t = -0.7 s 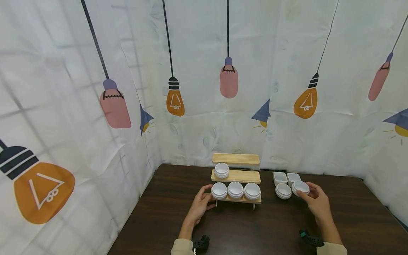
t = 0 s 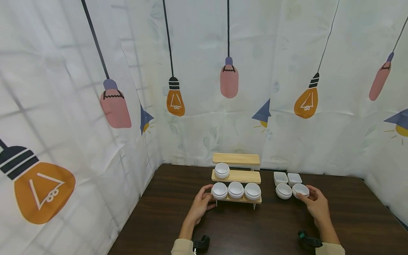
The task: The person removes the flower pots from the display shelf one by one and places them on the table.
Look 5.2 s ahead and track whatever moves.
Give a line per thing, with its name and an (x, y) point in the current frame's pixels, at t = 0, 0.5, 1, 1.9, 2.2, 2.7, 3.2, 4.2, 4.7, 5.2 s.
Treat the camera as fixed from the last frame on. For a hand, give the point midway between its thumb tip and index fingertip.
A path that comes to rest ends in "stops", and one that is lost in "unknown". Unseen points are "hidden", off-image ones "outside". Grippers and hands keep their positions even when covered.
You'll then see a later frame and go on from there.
right hand: (299, 191) (299, 192) (299, 191) (299, 190) (299, 190) (299, 191) (300, 191) (302, 183) (284, 176) (265, 178)

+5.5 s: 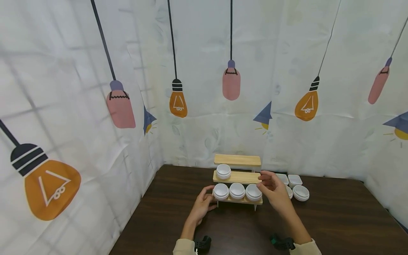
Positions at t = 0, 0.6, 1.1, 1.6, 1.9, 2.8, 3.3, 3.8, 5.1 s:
right hand: (254, 179) (233, 172) (222, 171) (220, 171) stops

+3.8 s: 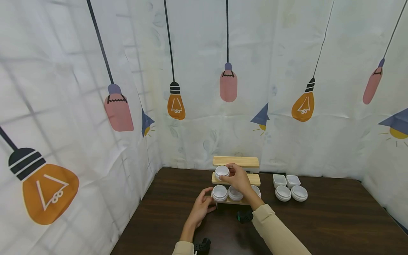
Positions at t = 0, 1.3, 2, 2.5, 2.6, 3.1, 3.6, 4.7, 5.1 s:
round white flower pot: (222, 173) (222, 173) (223, 172) (226, 172) (226, 173) (229, 173) (233, 175) (243, 182) (249, 183)
right hand: (216, 174) (216, 174) (217, 173) (220, 173) (221, 174) (223, 174) (227, 175) (238, 182) (244, 184)

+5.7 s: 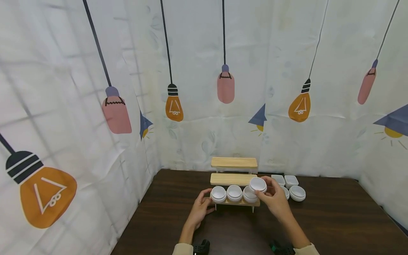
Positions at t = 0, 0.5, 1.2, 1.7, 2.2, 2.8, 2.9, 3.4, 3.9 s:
round white flower pot: (258, 186) (264, 189) (271, 193) (275, 196) (279, 199) (283, 200) (284, 201) (286, 203) (286, 205)
right hand: (253, 187) (259, 189) (266, 193) (272, 198) (275, 199) (280, 201) (280, 202) (282, 204) (282, 206)

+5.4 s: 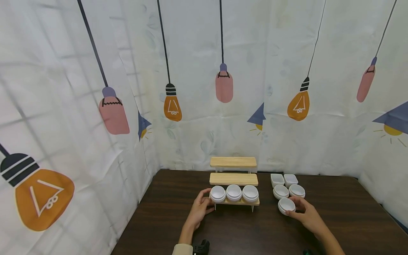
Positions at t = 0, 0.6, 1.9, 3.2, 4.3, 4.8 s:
right hand: (283, 208) (283, 208) (283, 208) (277, 197) (253, 194) (249, 193)

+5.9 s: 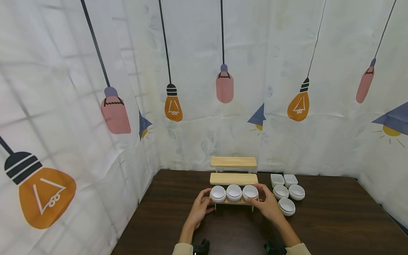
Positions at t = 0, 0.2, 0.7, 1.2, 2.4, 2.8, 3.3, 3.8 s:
round white flower pot: (251, 193) (251, 193) (251, 193) (252, 194) (259, 192) (262, 193) (265, 194) (269, 194)
right hand: (245, 194) (246, 194) (246, 194) (247, 195) (254, 193) (257, 194) (261, 194) (264, 194)

